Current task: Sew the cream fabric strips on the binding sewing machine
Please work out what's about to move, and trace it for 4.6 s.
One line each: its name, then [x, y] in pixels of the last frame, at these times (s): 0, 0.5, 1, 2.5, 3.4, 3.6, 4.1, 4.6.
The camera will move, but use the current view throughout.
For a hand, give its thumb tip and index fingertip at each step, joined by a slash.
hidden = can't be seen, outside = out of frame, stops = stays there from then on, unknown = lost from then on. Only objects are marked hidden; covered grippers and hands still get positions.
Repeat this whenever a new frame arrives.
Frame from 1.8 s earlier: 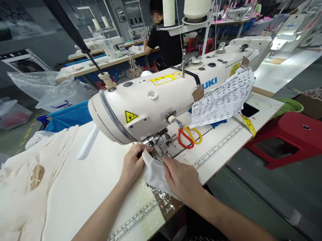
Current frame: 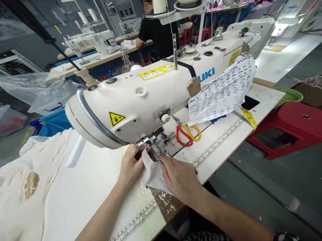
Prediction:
wooden-handled awl: [159, 157] [159, 157] [160, 158] [175, 189] [168, 178] [166, 175] [161, 167] [167, 177]
cream fabric piece: [153, 172] [152, 172] [153, 172] [164, 184] [164, 182] [164, 179] [158, 172] [155, 175]
left hand: [147, 149]/[146, 152] [146, 149]/[145, 150] [144, 150]/[145, 152] [151, 167]/[154, 153] [157, 173]/[158, 157] [156, 173]/[158, 158] [150, 165]/[152, 151] [152, 168]/[153, 155]
right hand: [165, 165]/[160, 160] [165, 165]/[161, 159] [165, 165]/[160, 158] [184, 192]/[172, 184] [176, 181]/[166, 175] [174, 179]/[164, 173] [167, 172]/[161, 166] [166, 183]/[161, 178]

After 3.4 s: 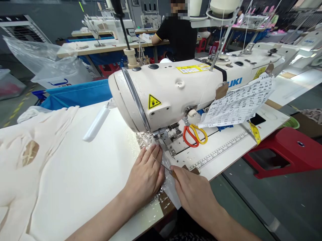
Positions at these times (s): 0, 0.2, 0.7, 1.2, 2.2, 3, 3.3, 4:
wooden-handled awl: [172, 173] [170, 169] [165, 161] [172, 171] [191, 168] [187, 167] [170, 169] [161, 160]
cream fabric piece: [168, 175] [167, 173] [160, 165] [155, 169] [147, 146] [140, 138] [137, 136] [136, 133]
left hand: [162, 166]/[164, 151] [162, 165]/[164, 152] [156, 156]/[159, 144] [158, 160]/[160, 148] [161, 164]/[162, 150] [161, 163]/[162, 148] [157, 157]/[159, 146] [155, 155]/[158, 143]
right hand: [179, 177]/[170, 170] [177, 174]/[168, 168] [172, 167]/[165, 161] [171, 176]/[165, 172] [189, 172]/[183, 170] [186, 171]/[181, 160] [171, 172]/[165, 170] [165, 164]/[160, 158]

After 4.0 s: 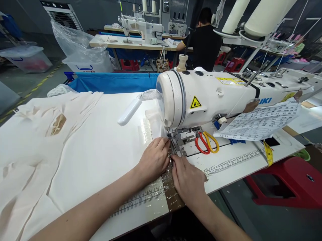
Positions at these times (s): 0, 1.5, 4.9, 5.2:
wooden-handled awl: [174, 158] hidden [214, 209] [205, 198]
cream fabric piece: hidden [99, 210] [190, 182] [189, 183]
left hand: [168, 152]/[171, 142] [89, 209]/[95, 217] [173, 158]/[174, 146] [174, 158]/[174, 146]
right hand: [176, 163]/[172, 156] [175, 188]/[165, 171] [209, 208]/[196, 202] [203, 200]/[190, 193]

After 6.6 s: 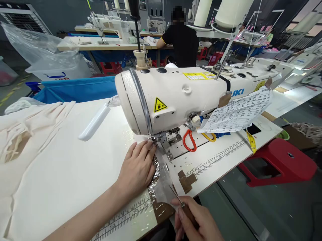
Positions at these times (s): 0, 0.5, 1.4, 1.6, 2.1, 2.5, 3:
wooden-handled awl: [183, 204] [179, 197] outside [172, 176] [150, 192] [166, 159] [164, 157]
cream fabric piece: [164, 184] [164, 180] [154, 183] [166, 171] [152, 168] [160, 177] [159, 177]
left hand: [153, 159]/[156, 145] [155, 164]/[159, 150] [151, 146]/[153, 147] [152, 146]/[152, 148] [152, 147]/[153, 147] [153, 148]/[153, 147] [151, 147]/[153, 145]
right hand: [177, 205]/[168, 206] [175, 199]/[166, 198] [162, 235]/[142, 216] [173, 181]/[166, 171] [158, 204]/[145, 190] [170, 165]/[164, 157] [167, 164]/[163, 156]

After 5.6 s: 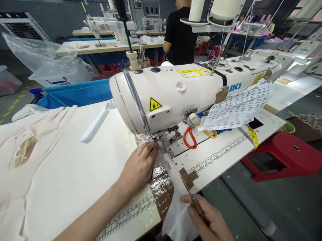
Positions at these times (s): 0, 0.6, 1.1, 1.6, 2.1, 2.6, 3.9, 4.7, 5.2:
wooden-handled awl: [193, 199] [184, 184] [178, 174] [174, 167] [167, 170] [158, 188] [166, 156] stops
cream fabric piece: [178, 204] [171, 198] [168, 188] [165, 184] [160, 185] [155, 190] [156, 165] stops
left hand: [152, 157]/[159, 148] [150, 153]/[160, 148] [149, 153]/[159, 147] [152, 155]/[158, 150] [152, 154]/[156, 146] [151, 145]/[152, 148] [153, 144]/[151, 148] [153, 146]/[153, 145] [152, 145]/[151, 148]
right hand: [189, 203]/[181, 200] [181, 190]/[172, 187] [177, 179]/[169, 176] [173, 172]/[165, 168] [168, 176]/[160, 170] [162, 191]/[153, 178] [170, 163]/[164, 156] stops

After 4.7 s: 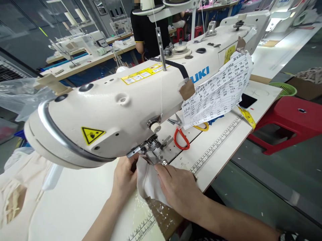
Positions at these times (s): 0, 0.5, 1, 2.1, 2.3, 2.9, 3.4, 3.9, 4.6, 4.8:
wooden-handled awl: [155, 165] [156, 167] [169, 190] [173, 199] [171, 192] [166, 184] [159, 178] [164, 187] [184, 177] [184, 178]
cream fabric piece: [148, 180] [148, 181] [155, 199] [165, 206] [165, 200] [163, 189] [155, 182] [155, 184] [143, 165] [142, 164]
left hand: [141, 160]/[142, 159] [140, 160]/[141, 162] [141, 168]/[149, 162] [149, 177]/[148, 159] [150, 178]/[149, 159] [152, 184]/[153, 164] [146, 174]/[148, 159] [148, 178]/[150, 162] [150, 180]/[151, 162] [149, 182]/[152, 163]
right hand: [162, 175]/[156, 168] [162, 174]/[156, 168] [175, 195]/[168, 188] [184, 202]/[169, 192] [182, 197]/[168, 187] [177, 190]/[164, 182] [167, 182]/[158, 173] [168, 194]/[158, 183] [184, 182]/[178, 179] [183, 182]/[177, 179]

